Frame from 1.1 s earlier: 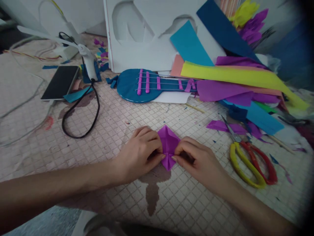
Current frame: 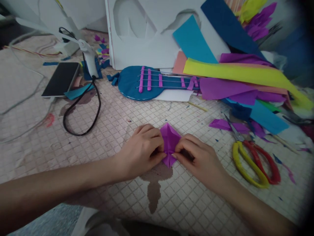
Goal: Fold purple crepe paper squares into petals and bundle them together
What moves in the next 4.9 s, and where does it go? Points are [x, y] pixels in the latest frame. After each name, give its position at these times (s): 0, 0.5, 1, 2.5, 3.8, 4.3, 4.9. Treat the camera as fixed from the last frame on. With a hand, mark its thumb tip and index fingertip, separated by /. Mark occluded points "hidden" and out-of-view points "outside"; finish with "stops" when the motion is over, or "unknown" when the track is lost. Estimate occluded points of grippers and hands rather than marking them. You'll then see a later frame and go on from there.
left hand: [165, 152]/[160, 154] [164, 153]/[160, 153] [164, 152]/[160, 153] [155, 171]/[165, 161] [154, 187]/[168, 169] [149, 188]/[167, 175] [159, 175]/[169, 168]
right hand: [176, 152]/[178, 155] [176, 152]/[176, 153] [175, 153]/[173, 157] [177, 156]/[169, 159] stops

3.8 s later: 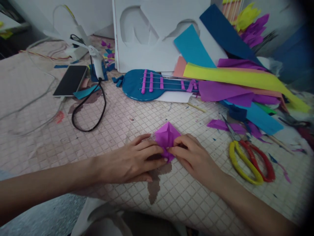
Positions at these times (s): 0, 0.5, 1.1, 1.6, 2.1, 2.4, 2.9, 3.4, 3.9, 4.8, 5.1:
left hand: [154, 180]/[167, 164] [150, 180]/[166, 169] [159, 168]/[168, 163] [157, 168]/[166, 164] [157, 169]/[166, 166] [158, 169]/[167, 167] [161, 175]/[173, 163] [159, 172]/[173, 163] [157, 167]/[169, 164] [158, 170]/[171, 164] [159, 171]/[170, 167]
right hand: [176, 153]/[169, 155] [177, 152]/[169, 156] [176, 153]/[169, 155] [175, 151]/[168, 147] [175, 152]/[170, 148] [175, 151]/[169, 147] [176, 151]/[170, 147] [176, 150]/[170, 147] [176, 150]/[173, 146] [177, 148]/[176, 150] [177, 147]/[176, 146]

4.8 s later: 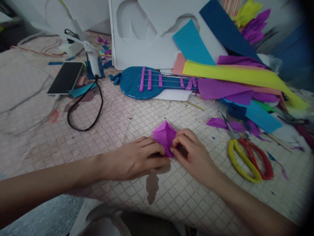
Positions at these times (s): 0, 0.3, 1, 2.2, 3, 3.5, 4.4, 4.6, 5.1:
left hand: [157, 170]/[170, 163] [158, 170]/[168, 166] [157, 169]/[168, 166] [153, 165]/[164, 163] [153, 166]/[164, 162] [159, 154]/[169, 144] [159, 144]/[161, 147] [160, 143]/[164, 144] [152, 170]/[162, 153]
right hand: [175, 147]/[175, 149] [176, 146]/[175, 145] [185, 142]/[185, 138] [178, 164]/[168, 160] [181, 170]/[168, 158] [181, 170]/[168, 158] [179, 173]/[165, 164] [178, 172]/[166, 164] [179, 170]/[166, 164]

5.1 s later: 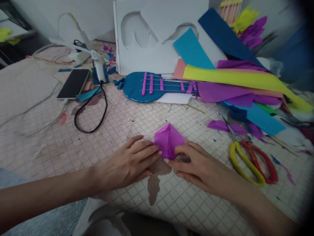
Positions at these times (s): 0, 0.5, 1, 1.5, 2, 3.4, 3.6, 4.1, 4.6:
left hand: [153, 171]/[163, 155] [159, 172]/[168, 162] [155, 173]/[169, 162] [154, 172]/[169, 158] [153, 165]/[166, 152] [166, 154]/[175, 146] [171, 147]/[178, 149] [173, 154]/[171, 158] [171, 153]/[175, 155]
right hand: [180, 172]/[167, 165] [183, 175]/[170, 164] [184, 178]/[170, 169] [186, 160]/[178, 159] [181, 157]/[176, 158] [190, 158]/[177, 151] [191, 159]/[175, 152] [187, 160]/[172, 157] [189, 158]/[173, 155]

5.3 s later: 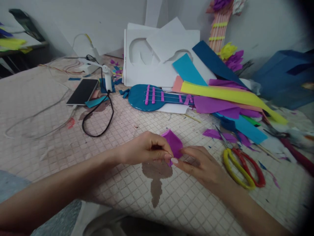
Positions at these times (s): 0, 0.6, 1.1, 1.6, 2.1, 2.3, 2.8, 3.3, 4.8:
purple crepe paper square: [172, 145] [173, 145] [172, 142] [172, 144] [165, 147] stops
left hand: [172, 159]/[172, 162] [178, 168]/[177, 162] [176, 165]/[176, 166] [173, 166]/[174, 165] [146, 149]/[155, 151] [147, 151]/[154, 151] [153, 156]/[156, 156] [151, 154]/[155, 154] [154, 155]/[155, 155]
right hand: [187, 164]/[172, 161] [200, 152]/[195, 152] [181, 134]/[175, 133] [173, 129]/[172, 130] [184, 140]/[183, 142] [185, 141]/[181, 142] [184, 156]/[176, 155] [180, 157]/[175, 158] [177, 159]/[173, 160]

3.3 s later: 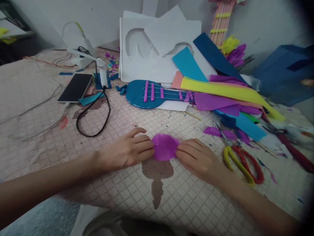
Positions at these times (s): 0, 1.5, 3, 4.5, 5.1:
right hand: [181, 156]/[176, 157] [177, 159]/[174, 160] [176, 154]/[175, 157] stops

